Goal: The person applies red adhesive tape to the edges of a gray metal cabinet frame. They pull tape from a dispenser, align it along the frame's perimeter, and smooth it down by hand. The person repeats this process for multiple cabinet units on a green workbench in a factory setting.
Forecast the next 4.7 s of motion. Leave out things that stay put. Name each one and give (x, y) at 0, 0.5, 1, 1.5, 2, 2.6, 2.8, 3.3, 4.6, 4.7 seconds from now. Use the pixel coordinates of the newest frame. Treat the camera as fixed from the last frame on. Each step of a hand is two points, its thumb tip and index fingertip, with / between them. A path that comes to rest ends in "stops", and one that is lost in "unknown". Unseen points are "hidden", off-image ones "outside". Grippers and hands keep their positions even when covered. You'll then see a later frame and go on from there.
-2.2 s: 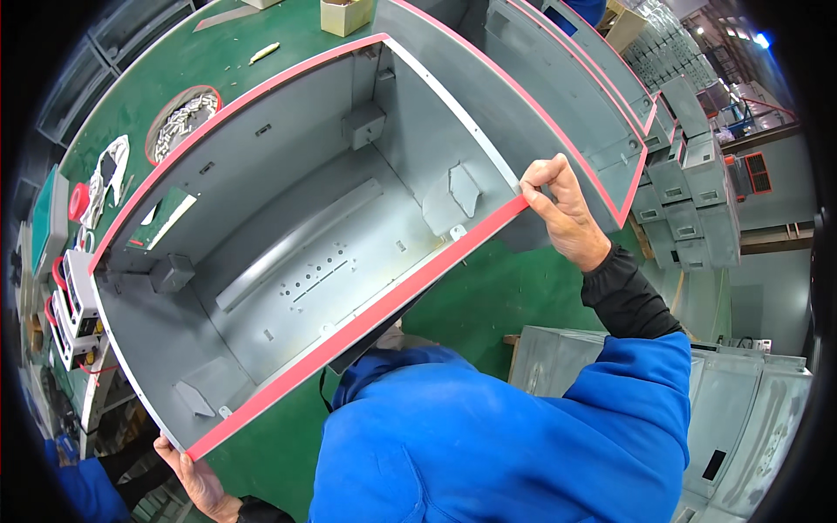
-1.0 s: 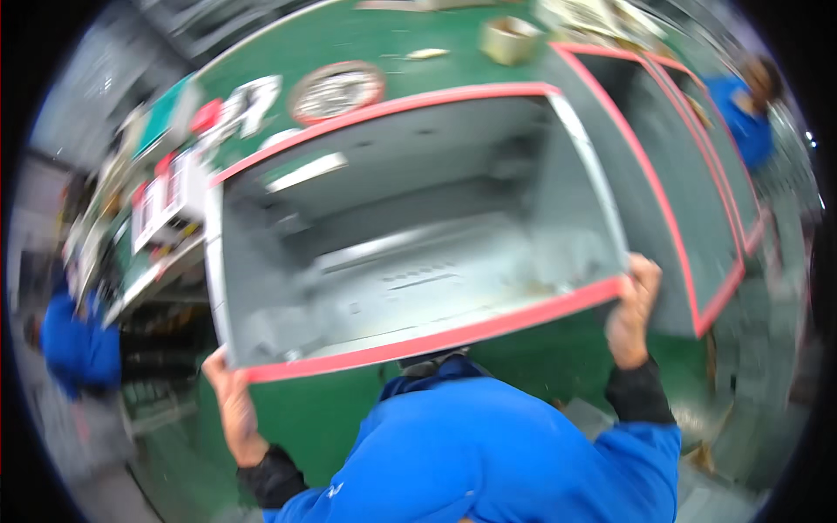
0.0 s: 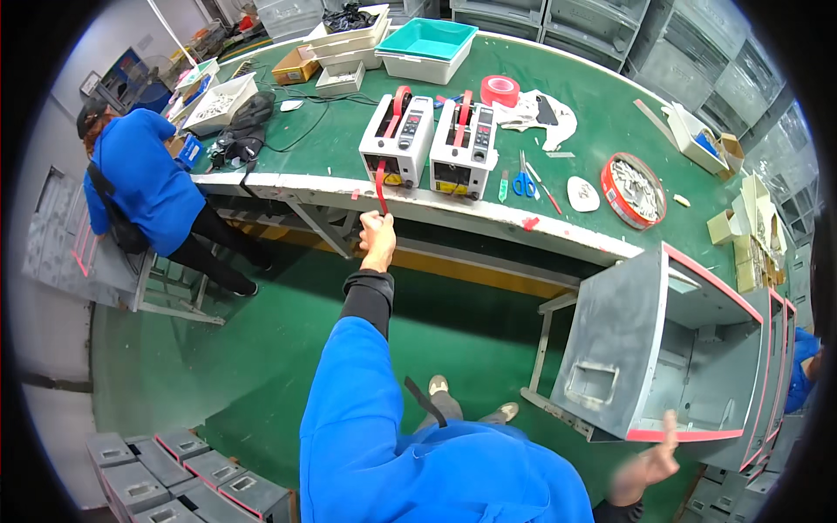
gray metal cabinet frame: (660, 346) (660, 346) (660, 346) (660, 346) (660, 346) (664, 329) stops
red adhesive tape strip: (381, 191) (403, 195) (641, 371) (724, 342) (736, 338) (684, 368) (680, 365) (686, 364) stops
left hand: (391, 218)/(375, 216) (397, 213)/(397, 205) (601, 363)/(621, 335) (726, 204)/(744, 184) (669, 358)/(670, 347) (605, 442)/(605, 416) (613, 451)/(611, 417) (616, 451)/(613, 418) stops
right hand: (649, 458)/(661, 440) (684, 426)/(689, 412) (613, 429)/(640, 357) (700, 341)/(689, 327) (682, 345)/(726, 300) (643, 410)/(665, 385) (642, 406)/(663, 383) (646, 403)/(668, 381) stops

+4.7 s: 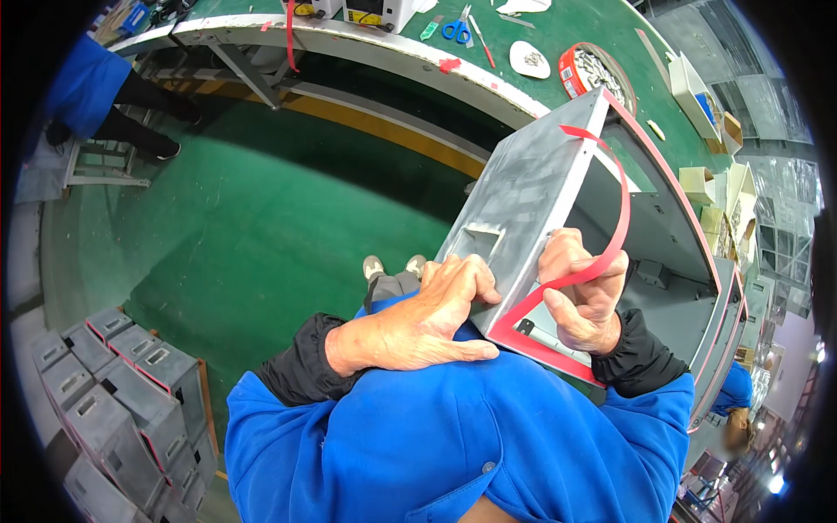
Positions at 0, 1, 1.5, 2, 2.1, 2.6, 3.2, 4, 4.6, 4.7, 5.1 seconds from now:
gray metal cabinet frame: (595, 235) (594, 235) (602, 240) (599, 243) (600, 242) (595, 240) (576, 236) stops
red adhesive tape strip: (617, 242) (611, 245) (578, 208) (572, 200) (573, 200) (567, 201) (566, 197) (559, 203) stops
left hand: (492, 359)/(495, 301) (503, 331)/(493, 297) stops
right hand: (541, 290)/(578, 260) (537, 290)/(565, 269) (570, 213)/(576, 197) (564, 198)/(569, 177) (563, 199)/(571, 177) (559, 200)/(579, 172) (640, 100)/(651, 81) (610, 105)/(613, 95) stops

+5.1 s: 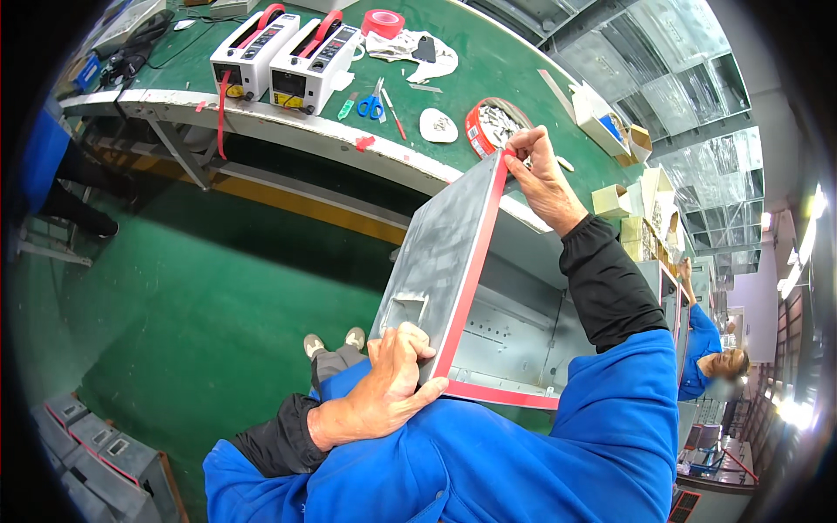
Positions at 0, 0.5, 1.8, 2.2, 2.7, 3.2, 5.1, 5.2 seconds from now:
gray metal cabinet frame: (494, 285) (503, 283) (504, 278) (510, 304) (521, 310) (519, 308) (512, 317) (524, 305)
red adhesive tape strip: (221, 116) (221, 116) (221, 116) (216, 102) (226, 116) (230, 98) (245, 141) (278, 227)
left hand: (440, 384)/(428, 353) (437, 382)/(425, 351) (407, 361)/(404, 336) (224, 139)/(216, 141) (220, 114)/(212, 112) (220, 115)/(210, 113) (248, 171)/(242, 163) (264, 256)/(269, 233)
right hand: (508, 158)/(512, 150) (523, 171)/(535, 153) (500, 401)/(492, 393) (514, 405)/(527, 388) (487, 376)/(502, 364) (484, 374)/(500, 360) (488, 394)/(500, 373) (479, 395)/(503, 388)

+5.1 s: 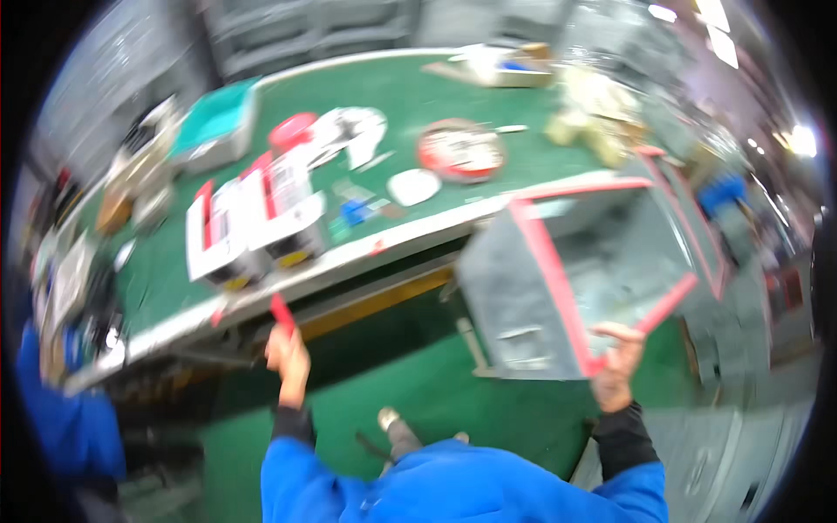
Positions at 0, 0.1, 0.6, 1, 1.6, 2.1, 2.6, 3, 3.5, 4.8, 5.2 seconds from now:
gray metal cabinet frame: (575, 281) (579, 268) (579, 257) stops
red adhesive tape strip: (282, 315) (391, 363) (691, 404) (739, 372) (766, 285) (737, 238) (733, 233) stops
left hand: (300, 333)/(287, 331) (374, 385)/(363, 366) (609, 411)/(616, 394) (657, 377)/(664, 359) (697, 310)/(698, 302) (685, 268)/(678, 252) (682, 267)/(672, 244) (682, 268)/(675, 252) (699, 274)/(693, 264) (684, 267)/(677, 251) (683, 267)/(675, 251)
right hand: (611, 351)/(607, 332) (609, 358)/(618, 341) (580, 418)/(578, 414) (645, 374)/(647, 372) (682, 315)/(685, 309) (675, 296)/(676, 288) (670, 300)/(679, 285) (671, 298)/(678, 283) (670, 301)/(679, 283) (671, 299)/(680, 282) (674, 295)/(679, 282)

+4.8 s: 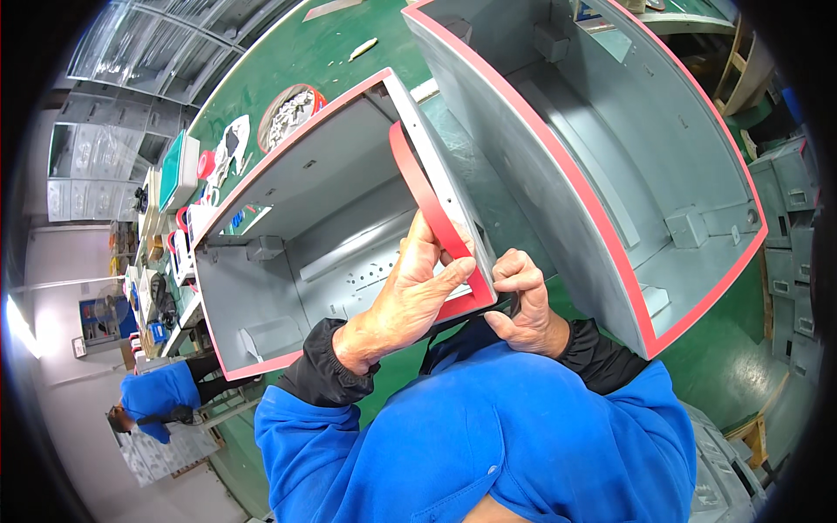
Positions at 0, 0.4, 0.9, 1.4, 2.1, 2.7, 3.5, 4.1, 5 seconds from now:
red adhesive tape strip: (432, 209) (434, 212) (436, 201) (426, 176) (434, 173) (442, 181) (441, 182) (448, 189) (448, 171)
left hand: (476, 263)/(468, 217) (475, 260)/(467, 215) (478, 261)/(472, 228) (420, 149)/(408, 145) (369, 63)/(354, 54) (386, 80)/(369, 62) (389, 81)/(377, 62) (396, 70)/(383, 68) (229, 369)/(222, 361)
right hand: (479, 315)/(498, 285) (480, 310)/(500, 286) (479, 299)/(501, 285) (480, 292)/(500, 280) (480, 295)/(502, 283) (478, 299)/(500, 288) (477, 297)/(500, 287) (481, 294)/(501, 283) (495, 174)/(481, 163)

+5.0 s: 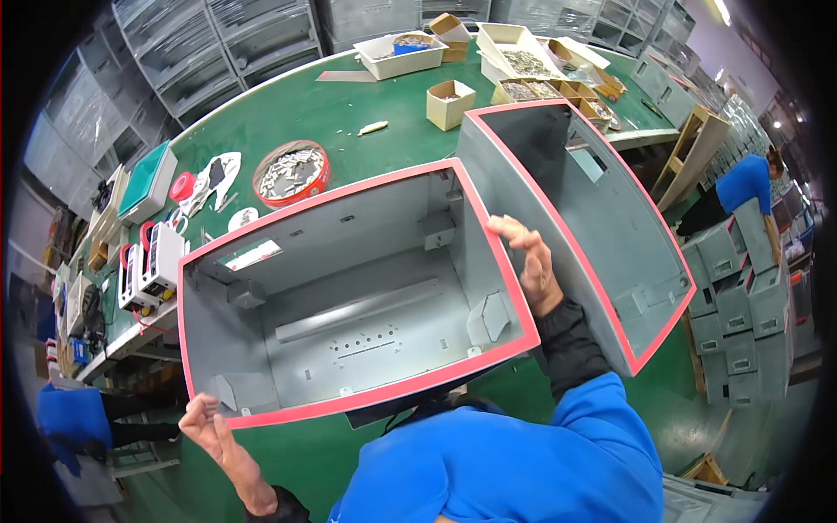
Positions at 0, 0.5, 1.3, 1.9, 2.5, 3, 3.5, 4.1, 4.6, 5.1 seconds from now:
gray metal cabinet frame: (356, 294) (343, 302) (314, 321) (327, 322) (378, 329) (394, 310) (434, 277) (443, 287) (445, 279) (490, 280)
red adhesive tape strip: (498, 248) (454, 474) stops
left hand: (217, 416)/(205, 405) (217, 478)/(208, 474) (199, 324)/(205, 319) (190, 346)/(200, 338) (290, 203)/(304, 203) (279, 197)/(284, 193) (342, 158)/(345, 157) (333, 171)/(344, 174) (328, 162)/(348, 167) (339, 201)/(346, 209)
right hand: (533, 255)/(515, 247) (482, 170)/(470, 174) (593, 356)/(591, 346) (523, 389)/(521, 382) (462, 522)/(482, 516) outside/(445, 509) (476, 496)/(494, 471) (483, 472)/(496, 454) (460, 472)/(477, 462) (547, 471)/(561, 468)

